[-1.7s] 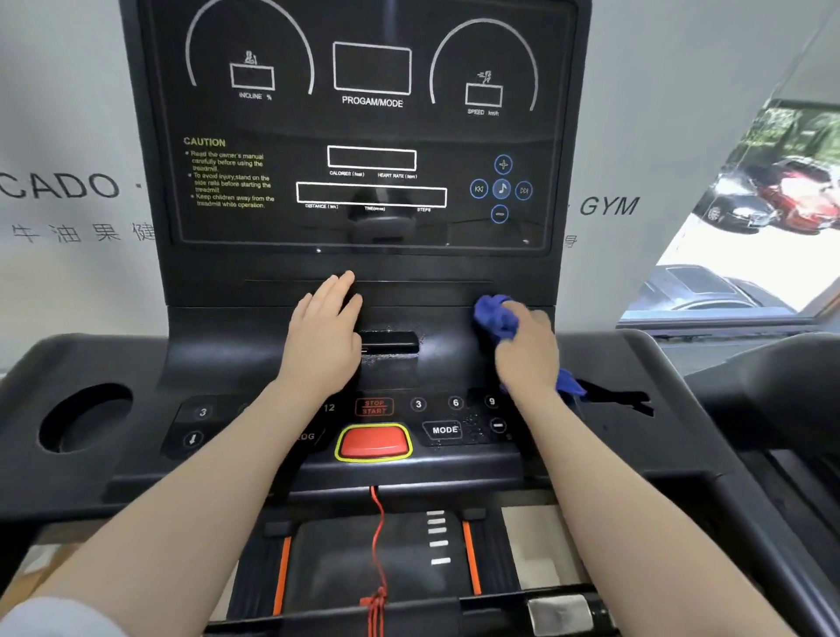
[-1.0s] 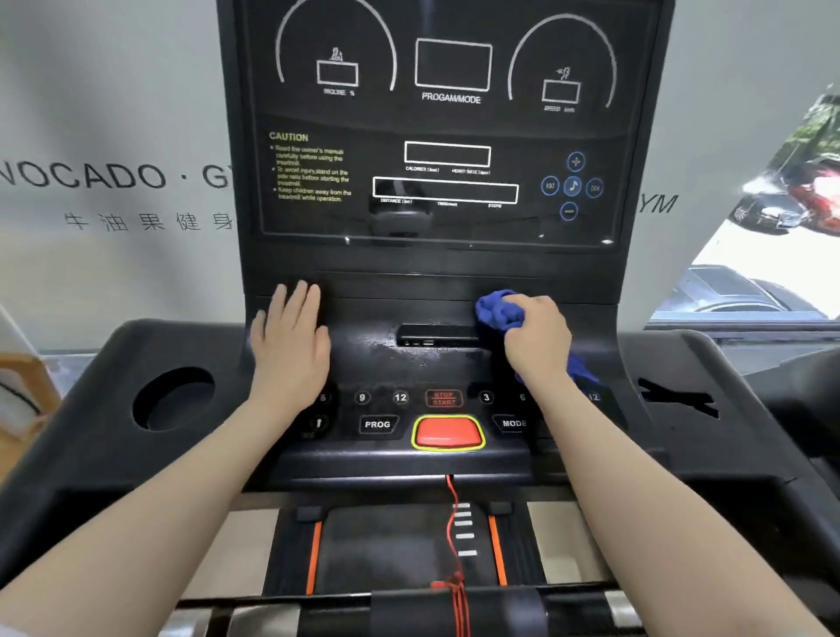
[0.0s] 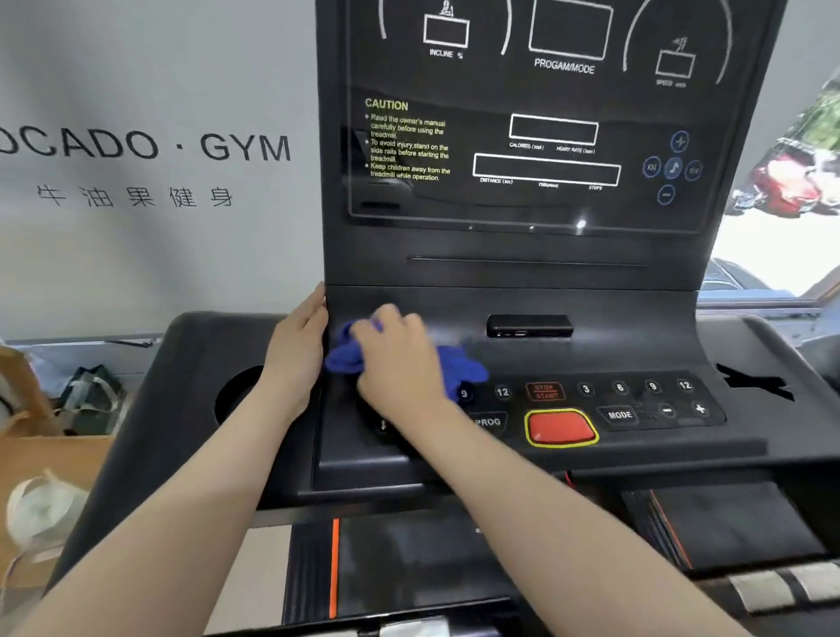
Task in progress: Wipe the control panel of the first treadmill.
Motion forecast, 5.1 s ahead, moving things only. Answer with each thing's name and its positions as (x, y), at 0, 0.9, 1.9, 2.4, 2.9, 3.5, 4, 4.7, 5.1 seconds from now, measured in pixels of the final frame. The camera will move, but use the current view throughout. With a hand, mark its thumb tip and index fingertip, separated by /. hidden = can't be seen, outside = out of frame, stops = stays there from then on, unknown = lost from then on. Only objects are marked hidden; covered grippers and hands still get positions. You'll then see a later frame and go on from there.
blue cleaning cloth: (357, 352) (348, 358) (533, 353) (503, 371) (577, 363) (362, 359) (380, 435) (357, 430) (511, 366)
left hand: (322, 308)/(327, 281) (317, 303)/(338, 292) (349, 332)/(323, 291) (394, 363)/(340, 341) (367, 351)/(330, 335) (266, 346)/(309, 345) (300, 346)/(324, 339) (335, 356)/(336, 348) (379, 385)/(350, 360)
right hand: (379, 367)/(368, 345) (374, 358)/(348, 331) (551, 364)/(532, 337) (520, 378)/(494, 354) (588, 367)/(592, 378) (388, 365)/(383, 348) (407, 465)/(387, 425) (381, 427)/(373, 399) (540, 369)/(525, 346)

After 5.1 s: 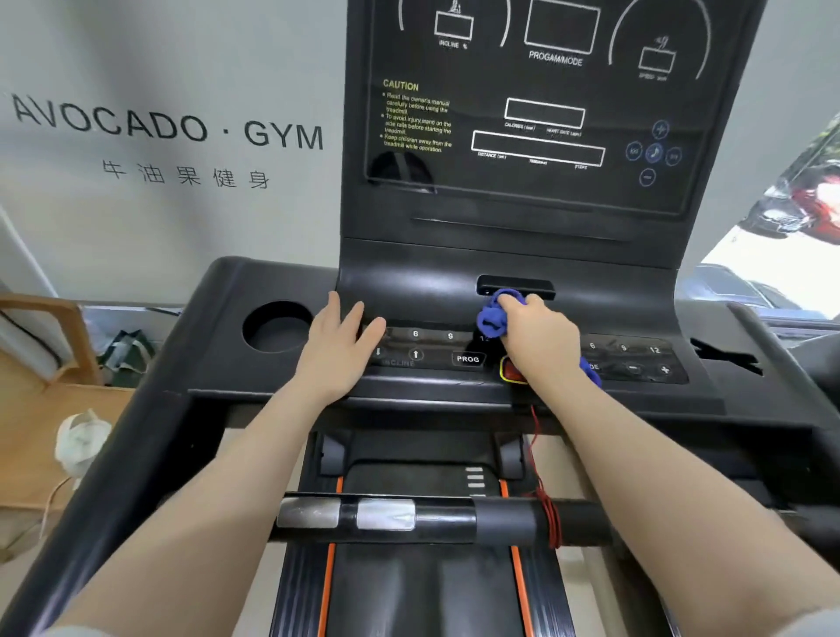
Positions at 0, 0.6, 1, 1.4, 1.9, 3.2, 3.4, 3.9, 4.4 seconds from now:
blue cleaning cloth: (495, 318) (491, 324) (545, 318) (544, 326) (571, 359) (592, 361) (587, 374) (557, 391) (679, 381)
left hand: (377, 318)/(356, 302) (380, 318)/(360, 300) (408, 330)/(379, 314) (490, 321)/(458, 312) (489, 325)/(459, 316) (519, 328)/(491, 324) stops
right hand: (518, 320)/(509, 302) (499, 326)/(489, 311) (566, 322)/(550, 305) (557, 331)/(540, 307) (593, 368)/(563, 349) (605, 367)/(587, 342) (616, 397)/(600, 359) (574, 414)/(568, 374) (702, 408)/(683, 367)

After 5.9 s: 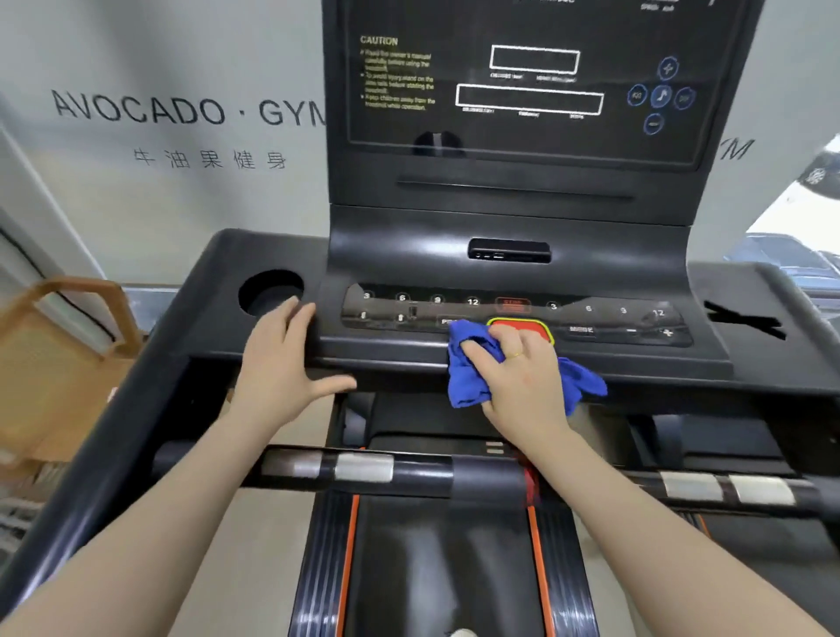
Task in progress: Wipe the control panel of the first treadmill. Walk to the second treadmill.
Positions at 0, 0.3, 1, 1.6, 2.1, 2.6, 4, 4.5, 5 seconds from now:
blue cleaning cloth: (472, 368) (343, 362) (428, 380) (684, 346) (640, 417) outside hidden hidden hidden
left hand: (347, 383)/(306, 316) (308, 384)/(296, 329) (331, 371)/(305, 303) (514, 384)/(512, 349) (678, 451)/(674, 434) outside unknown
right hand: (495, 379)/(477, 343) (362, 359)/(341, 337) (456, 396)/(417, 379) (697, 373)/(684, 333) (611, 449)/(627, 375) outside unknown

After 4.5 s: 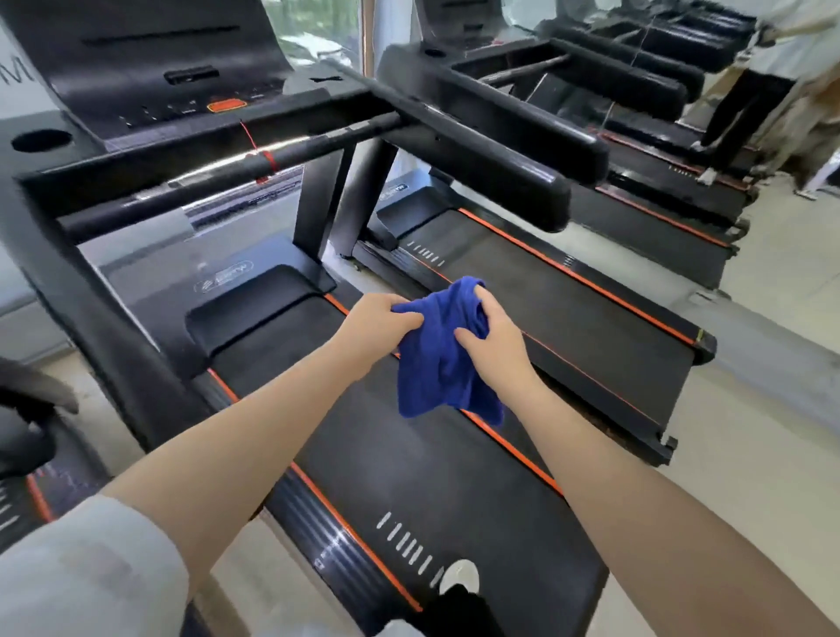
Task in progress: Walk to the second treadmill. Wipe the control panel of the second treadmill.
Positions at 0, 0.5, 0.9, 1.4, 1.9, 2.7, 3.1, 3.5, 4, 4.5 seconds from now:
blue cleaning cloth: (444, 352) (435, 235) (352, 170) (242, 104) (156, 68) (76, 85) (73, 77) (79, 83) (91, 67) (85, 95)
left hand: (416, 323)/(413, 332) (428, 234)/(438, 234) (345, 162)/(350, 170) (227, 93)/(240, 92) (127, 56)/(149, 67) (17, 63)/(41, 71) (13, 78)/(43, 79) stops
right hand: (461, 329)/(465, 283) (457, 242)/(437, 215) (362, 178)/(352, 162) (262, 131)/(237, 95) (184, 73)/(148, 54) (94, 94)/(65, 82) (88, 77)/(60, 83) (92, 82)/(68, 87) (108, 60)/(78, 51) (95, 105)/(79, 92)

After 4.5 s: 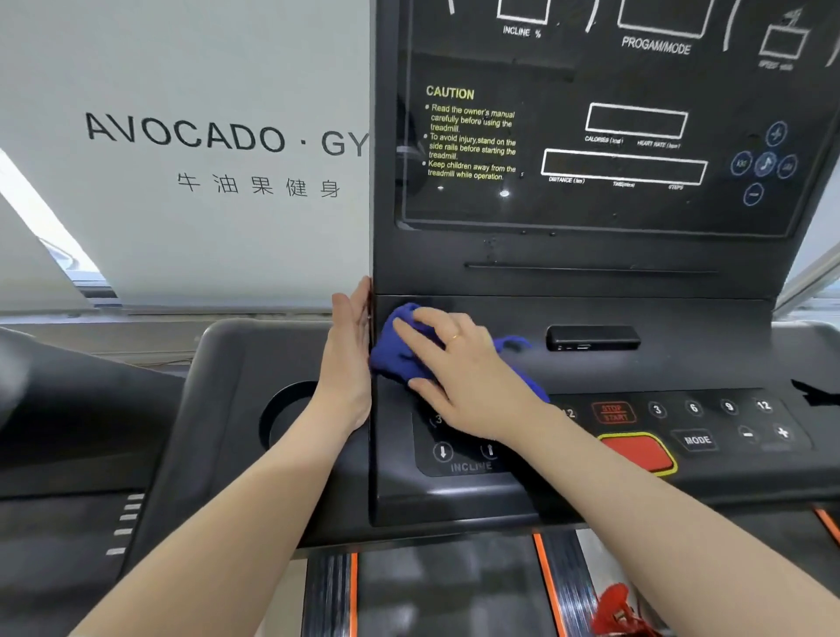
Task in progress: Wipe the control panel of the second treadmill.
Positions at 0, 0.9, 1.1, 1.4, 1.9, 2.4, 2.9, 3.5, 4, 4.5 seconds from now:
blue cleaning cloth: (407, 347) (402, 372) (406, 305) (494, 292) (463, 302) (652, 295) (689, 307) (657, 372) (680, 365) (737, 291)
left hand: (339, 293)/(373, 279) (338, 295)/(370, 278) (354, 294)/(392, 280) (377, 286)/(383, 277) (379, 300)/(376, 267) (532, 312)/(494, 258) (591, 364)/(587, 287) (597, 347)/(593, 268) (608, 342)/(612, 257) (612, 353)/(619, 271)
right hand: (410, 380)/(404, 327) (421, 385)/(401, 366) (433, 320)/(407, 304) (524, 308)/(500, 289) (488, 334)/(469, 299) (658, 327)/(664, 297) (718, 335)/(685, 300) (687, 382)/(633, 368) (706, 378)/(660, 360) (763, 308)/(728, 279)

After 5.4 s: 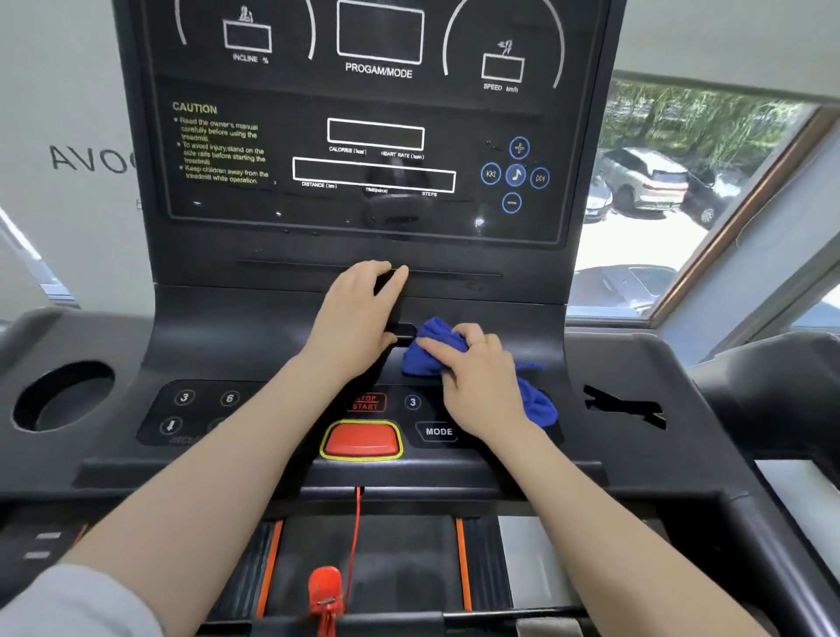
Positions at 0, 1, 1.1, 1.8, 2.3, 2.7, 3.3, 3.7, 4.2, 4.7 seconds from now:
blue cleaning cloth: (437, 349) (461, 300) (429, 292) (529, 249) (402, 243) (269, 238) (235, 240) (193, 253) (214, 206) (273, 149)
left hand: (385, 334)/(395, 265) (392, 334)/(398, 263) (389, 337)/(395, 266) (383, 347)/(387, 273) (375, 315)/(370, 247) (231, 264)/(222, 218) (140, 229)/(158, 202) (148, 216)/(164, 187) (168, 218)/(151, 158) (161, 213)/(141, 150)
right hand: (449, 368)/(420, 338) (476, 320)/(453, 304) (440, 298)/(422, 295) (540, 275)/(527, 243) (410, 270)/(385, 247) (281, 263)/(262, 243) (241, 263)/(231, 244) (203, 271)/(188, 254) (217, 231)/(206, 191) (275, 162)/(270, 131)

